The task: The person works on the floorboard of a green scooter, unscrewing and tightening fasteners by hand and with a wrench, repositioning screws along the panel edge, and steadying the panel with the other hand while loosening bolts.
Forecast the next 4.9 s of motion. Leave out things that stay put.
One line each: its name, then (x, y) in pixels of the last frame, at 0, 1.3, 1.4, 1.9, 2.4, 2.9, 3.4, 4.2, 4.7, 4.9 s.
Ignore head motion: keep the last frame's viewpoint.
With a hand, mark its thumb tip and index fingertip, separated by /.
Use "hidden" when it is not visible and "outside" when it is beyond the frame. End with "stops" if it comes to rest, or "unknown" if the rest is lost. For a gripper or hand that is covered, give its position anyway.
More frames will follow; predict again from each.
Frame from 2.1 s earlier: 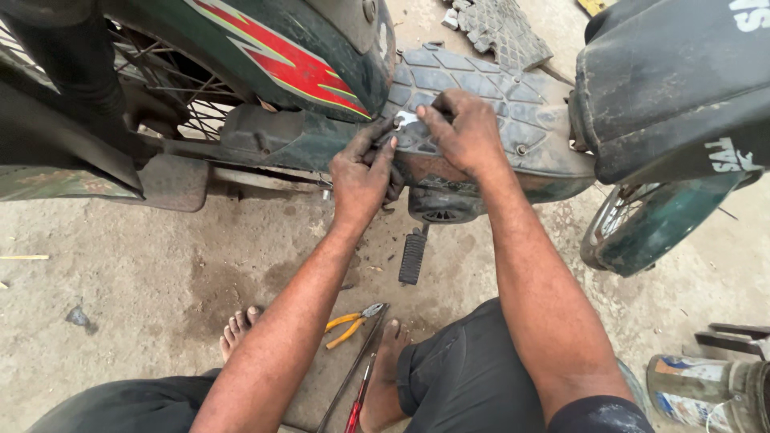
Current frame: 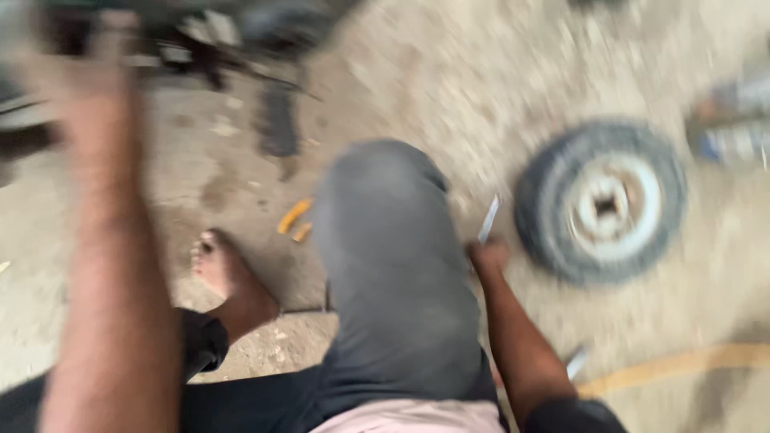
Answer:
long silver ring spanner: (487, 225) outside outside outside outside outside outside outside outside outside
right hand: (469, 238)/(483, 238) outside outside outside outside outside outside outside outside outside

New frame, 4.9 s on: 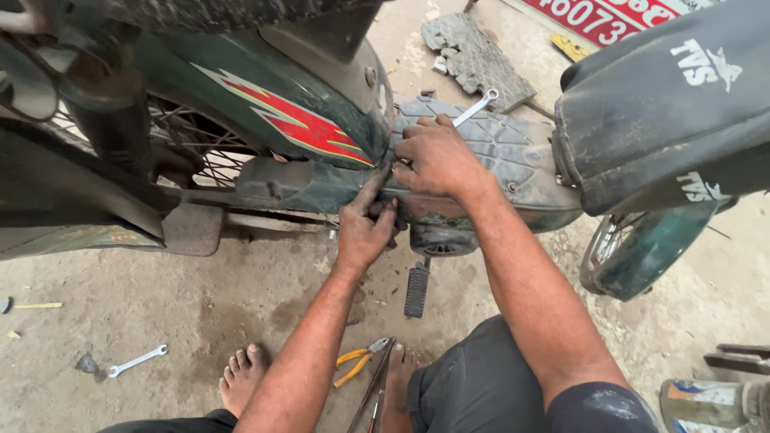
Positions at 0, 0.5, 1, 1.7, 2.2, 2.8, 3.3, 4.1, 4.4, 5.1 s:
long silver ring spanner: (445, 129) (458, 181) (452, 146) (455, 162) (449, 201) (443, 133) (455, 184) (450, 140) (452, 200) (454, 194)
right hand: (399, 172)/(409, 162) (398, 162)/(412, 167) (395, 172)/(405, 154) (399, 173)/(406, 152) (399, 169)/(412, 162) (398, 173)/(399, 153) (398, 177)/(404, 161) (395, 170)/(395, 150) (401, 173)/(413, 166) (394, 175)/(405, 163)

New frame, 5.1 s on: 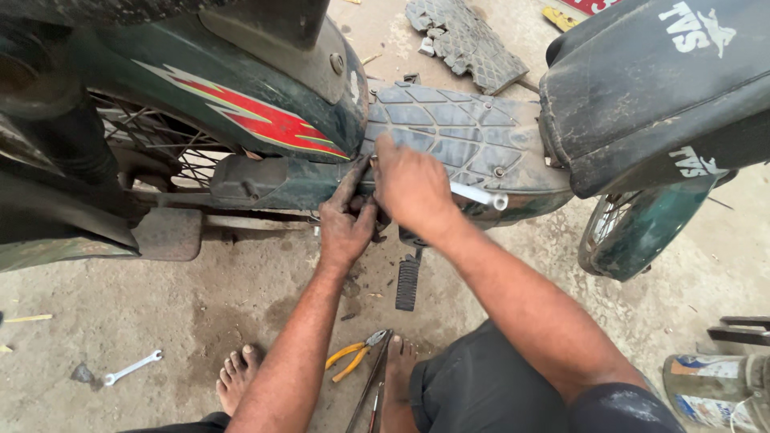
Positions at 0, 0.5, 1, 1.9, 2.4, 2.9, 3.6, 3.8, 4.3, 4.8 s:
long silver ring spanner: (439, 182) (423, 115) (435, 188) (445, 175) (441, 143) (443, 151) (439, 171) (428, 128) (435, 184) (429, 128)

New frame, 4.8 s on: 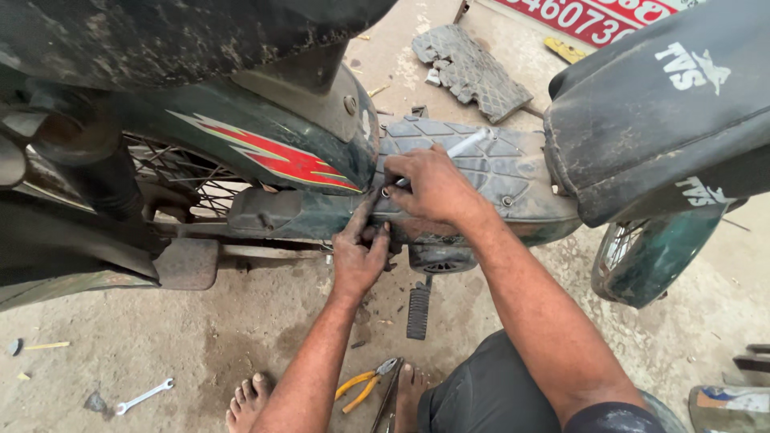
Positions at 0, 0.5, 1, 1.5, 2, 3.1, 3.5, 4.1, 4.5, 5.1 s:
long silver ring spanner: (438, 161) (446, 176) (459, 207) (433, 151) (448, 209) (411, 232) (446, 174) (441, 162) (447, 211) (432, 154)
right hand: (390, 194)/(394, 179) (396, 200)/(397, 178) (400, 179)/(412, 171) (391, 190)/(392, 175) (392, 191)/(402, 179) (347, 229)/(364, 213) (388, 194)/(395, 179) (398, 200)/(392, 183) (395, 188)/(403, 177) (394, 195)/(392, 179)

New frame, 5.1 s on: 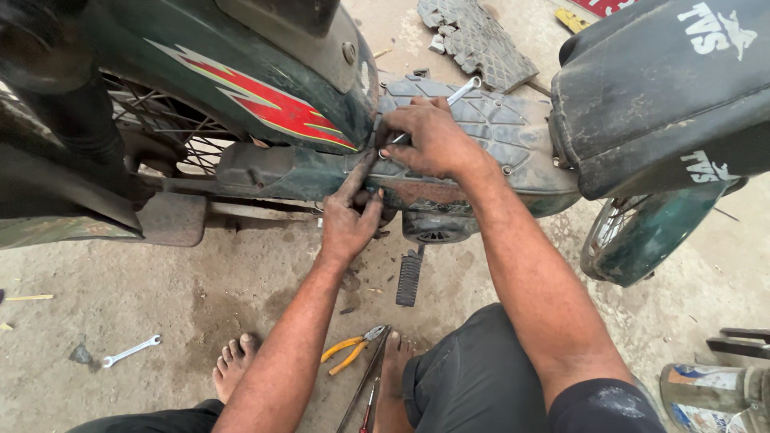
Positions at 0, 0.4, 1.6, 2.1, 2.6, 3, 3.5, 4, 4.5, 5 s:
long silver ring spanner: (431, 117) (433, 114) (437, 114) (446, 167) (429, 114) (441, 187) (433, 116) (451, 161) (445, 172) (439, 111)
right hand: (389, 158)/(388, 141) (380, 151)/(376, 125) (388, 148)/(392, 132) (399, 134)/(415, 134) (392, 153)/(394, 134) (384, 161)/(401, 153) (385, 152)/(390, 131) (391, 148)/(403, 134) (385, 157)/(392, 143) (395, 156)/(400, 144)

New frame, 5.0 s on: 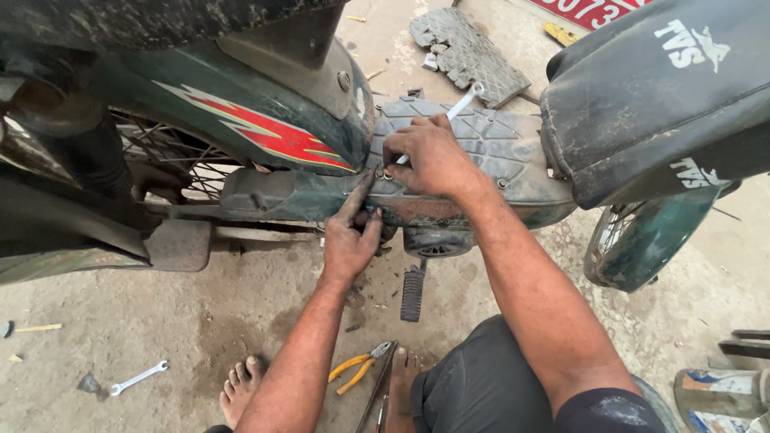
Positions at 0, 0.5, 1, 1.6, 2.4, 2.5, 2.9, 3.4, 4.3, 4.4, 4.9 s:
long silver ring spanner: (433, 130) (422, 128) (440, 193) (436, 143) (450, 160) (437, 151) (429, 130) (448, 160) (447, 170) (440, 163) (427, 132)
right hand: (393, 175)/(397, 163) (384, 172)/(385, 156) (386, 166)/(401, 160) (382, 173)/(380, 157) (395, 163)/(402, 155) (386, 173)/(389, 160) (386, 176)/(384, 149) (388, 169)/(393, 155) (391, 155)/(404, 153) (384, 161)/(397, 153) (382, 174)/(378, 154)

